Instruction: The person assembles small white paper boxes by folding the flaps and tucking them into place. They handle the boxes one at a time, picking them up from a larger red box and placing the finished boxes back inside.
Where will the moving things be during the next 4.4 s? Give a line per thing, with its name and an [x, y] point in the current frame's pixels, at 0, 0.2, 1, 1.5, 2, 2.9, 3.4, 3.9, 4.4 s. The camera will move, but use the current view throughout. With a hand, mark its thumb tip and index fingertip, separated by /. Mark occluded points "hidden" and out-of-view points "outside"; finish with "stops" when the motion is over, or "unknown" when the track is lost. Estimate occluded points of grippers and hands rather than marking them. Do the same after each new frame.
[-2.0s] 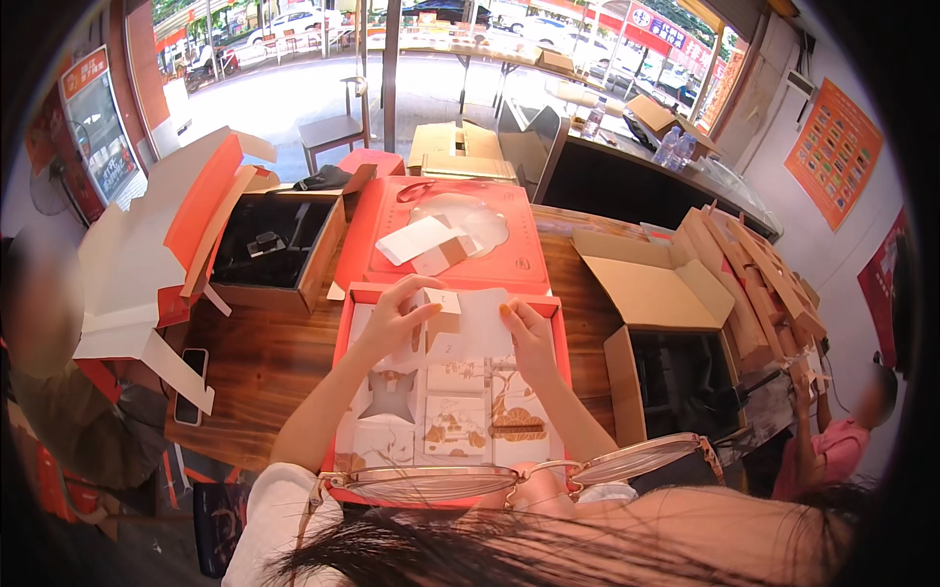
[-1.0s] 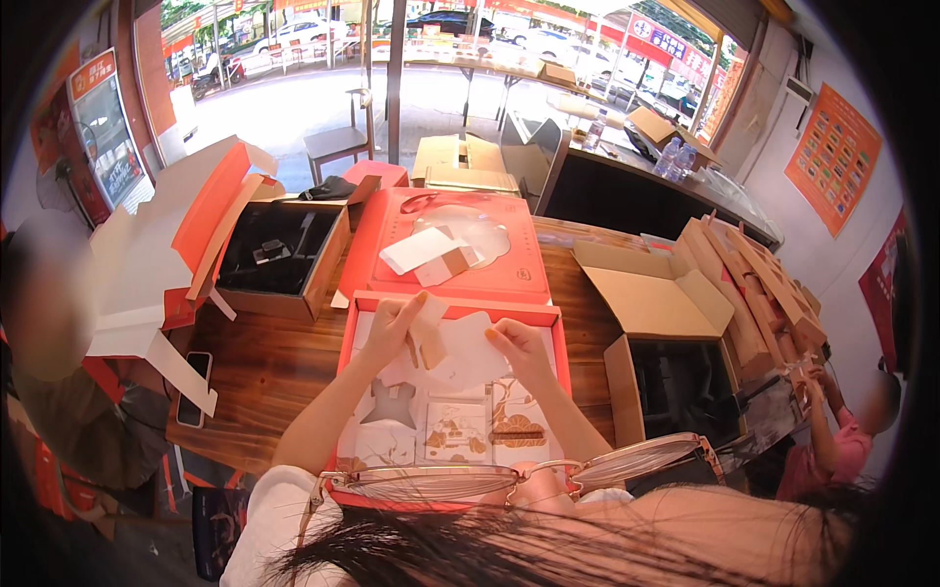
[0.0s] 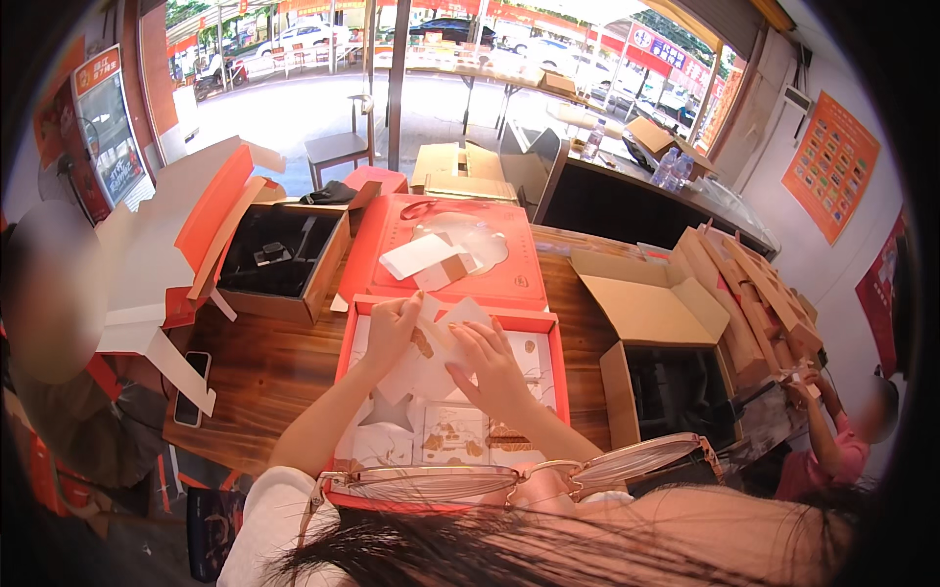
small white paper box with gold print: [445, 343] [445, 342] [442, 343] [442, 324] [456, 318] [461, 313] [465, 303] stops
left hand: [418, 296]/[412, 330] [420, 296]/[412, 331] [435, 309]/[437, 314] [420, 286]/[420, 293] [440, 313]/[441, 303] [443, 317]/[442, 307] [444, 319]/[444, 303] [443, 316]/[442, 299] [418, 293]/[422, 287]
right hand: [454, 366]/[456, 331] [456, 367]/[458, 336] [477, 347]/[483, 330] [465, 350]/[461, 339] [484, 331]/[476, 320] [484, 330]/[475, 329] [489, 326]/[480, 326] [490, 326]/[480, 327] [496, 321]/[486, 327]

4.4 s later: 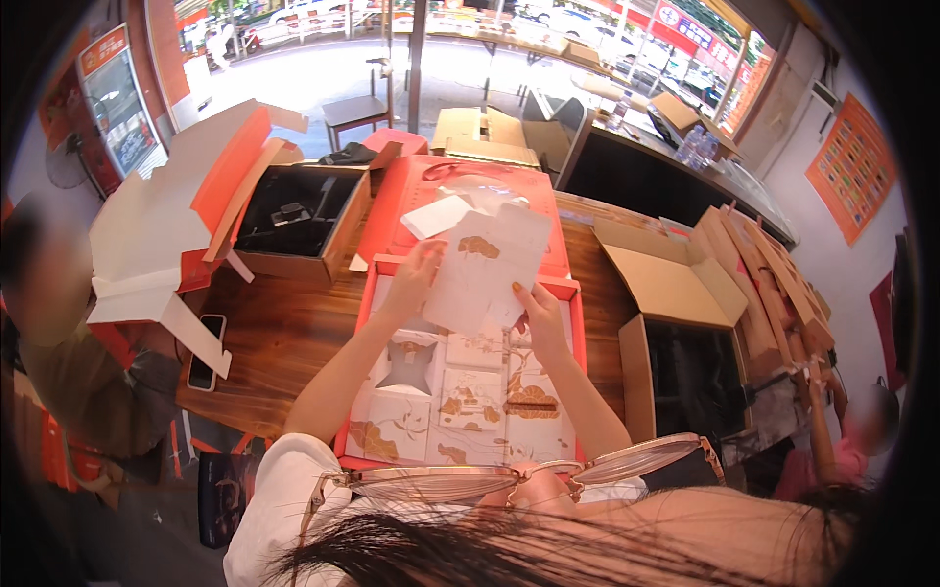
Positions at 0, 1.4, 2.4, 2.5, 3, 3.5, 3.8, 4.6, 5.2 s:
small white paper box with gold print: [486, 267] [528, 230] stops
small white paper box with gold print: [397, 426] [397, 426] [400, 411] [399, 412] [434, 370] [499, 252] [474, 261] [479, 271] [476, 279]
left hand: [440, 253]/[444, 248] [439, 265]/[441, 258] [437, 268]/[441, 262] [440, 268]/[443, 261] [440, 261]/[443, 252] [470, 286]/[447, 221] [479, 306]/[446, 225] [479, 304]/[470, 244] [470, 307]/[477, 254]
right hand: [519, 285]/[508, 290] [434, 358]/[435, 327] [412, 426]/[386, 406] [416, 430]/[382, 404] [451, 409]/[426, 327] [524, 266]/[507, 250] [495, 283]/[485, 266] [478, 296]/[489, 269] [478, 309]/[500, 265]

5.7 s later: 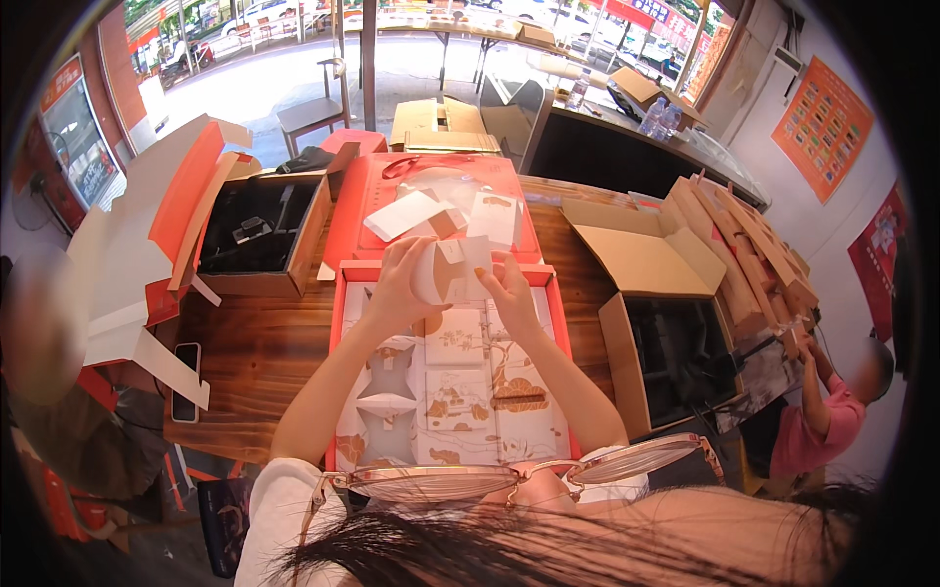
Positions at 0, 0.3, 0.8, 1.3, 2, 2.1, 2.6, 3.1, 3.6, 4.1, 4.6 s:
small white paper box with gold print: [446, 271] [454, 269] [452, 268] [445, 278] [430, 294] [431, 291] [433, 278] [407, 261] [422, 278] [446, 256] [445, 261]
left hand: [447, 307]/[434, 242] [448, 307]/[434, 239] [444, 312]/[417, 232] [413, 266]/[419, 246] [395, 248]/[419, 255] [393, 246]/[408, 251] [407, 255]/[393, 256] [359, 245]/[364, 236] [394, 256]/[387, 248] [424, 271]/[410, 246] [421, 261]/[408, 244]
right hand: [479, 270]/[482, 258] [500, 256]/[490, 256] [503, 258]/[479, 258] [491, 267]/[468, 266] [470, 285]/[453, 280] [470, 280]/[456, 278] [439, 325]/[435, 280] [443, 317]/[440, 298] [464, 284]/[450, 280] [481, 274]/[477, 263] [486, 272]/[484, 250]

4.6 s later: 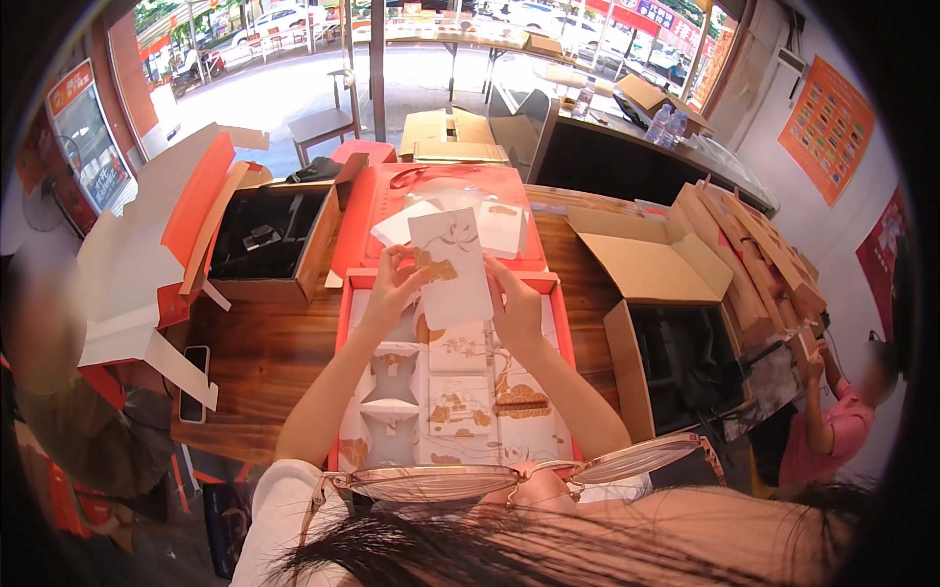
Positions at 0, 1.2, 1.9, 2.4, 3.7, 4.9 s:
small white paper box with gold print: [449, 269] [431, 276] [431, 285] [437, 287] [462, 282] [447, 263]
left hand: [425, 269]/[414, 252] [458, 307]/[424, 238] [448, 316]/[461, 269] [452, 317]/[456, 261] [461, 324]/[436, 245] [447, 304]/[406, 233]
right hand: [489, 280]/[488, 257] [461, 297]/[468, 269] [467, 287]/[480, 259] [484, 281]/[486, 258] [519, 260]/[499, 252] [467, 306]/[477, 294]

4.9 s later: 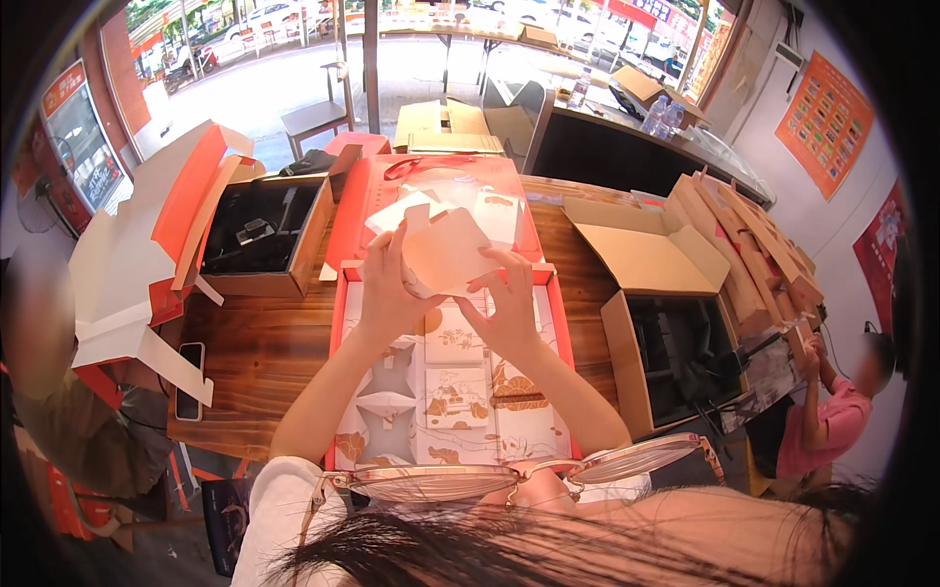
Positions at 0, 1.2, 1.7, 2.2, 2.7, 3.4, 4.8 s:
small white paper box with gold print: [444, 254] [446, 275] [440, 276] [453, 282] stops
left hand: [443, 296]/[402, 224] [430, 274]/[428, 258] [410, 252]/[426, 244] [431, 279]/[434, 262] [426, 266]/[431, 260] [432, 285]/[434, 266] [432, 270]/[413, 250]
right hand: [464, 297]/[474, 285] [465, 286]/[459, 270] [462, 279]/[462, 258] [479, 273]/[470, 265] [472, 278]/[465, 267] [472, 282]/[466, 268] [480, 266]/[459, 260]

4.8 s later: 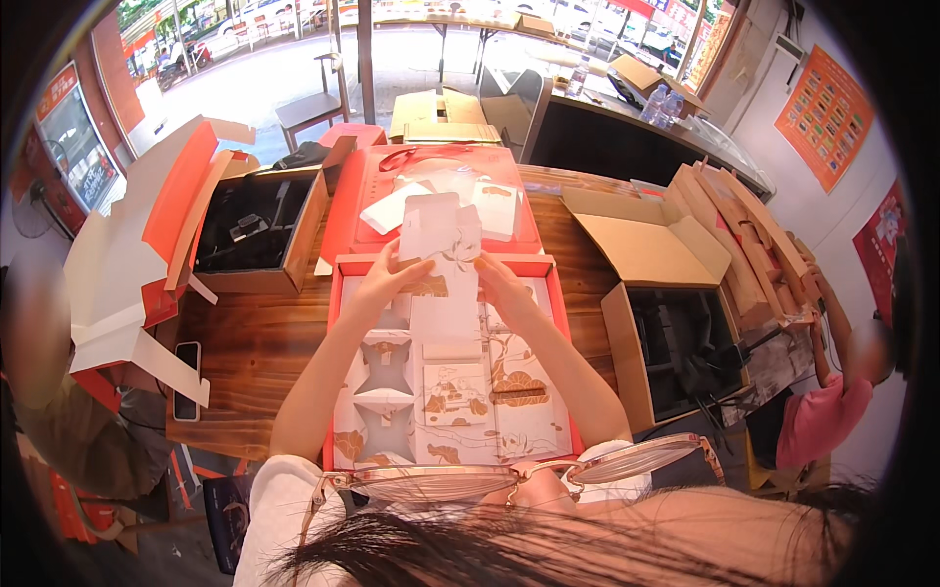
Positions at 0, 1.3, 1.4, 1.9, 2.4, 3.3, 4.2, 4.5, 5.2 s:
small white paper box with gold print: [444, 274] [367, 249] [370, 249] [423, 263] [428, 270] [467, 217] [425, 209] stops
left hand: [428, 264]/[408, 244] [369, 243]/[408, 243] [367, 243]/[409, 244] [405, 247]/[402, 237] [414, 253]/[402, 235] [405, 250]/[391, 231] [410, 270]/[407, 243] [416, 271]/[418, 246] [412, 274]/[412, 251]
right hand: [477, 259]/[456, 253] [465, 286]/[440, 260] [464, 287]/[440, 260] [469, 272]/[446, 260] [471, 274]/[453, 266] [510, 233]/[497, 228] [453, 206]/[466, 204] [485, 195]/[496, 191] [480, 225]/[516, 196]

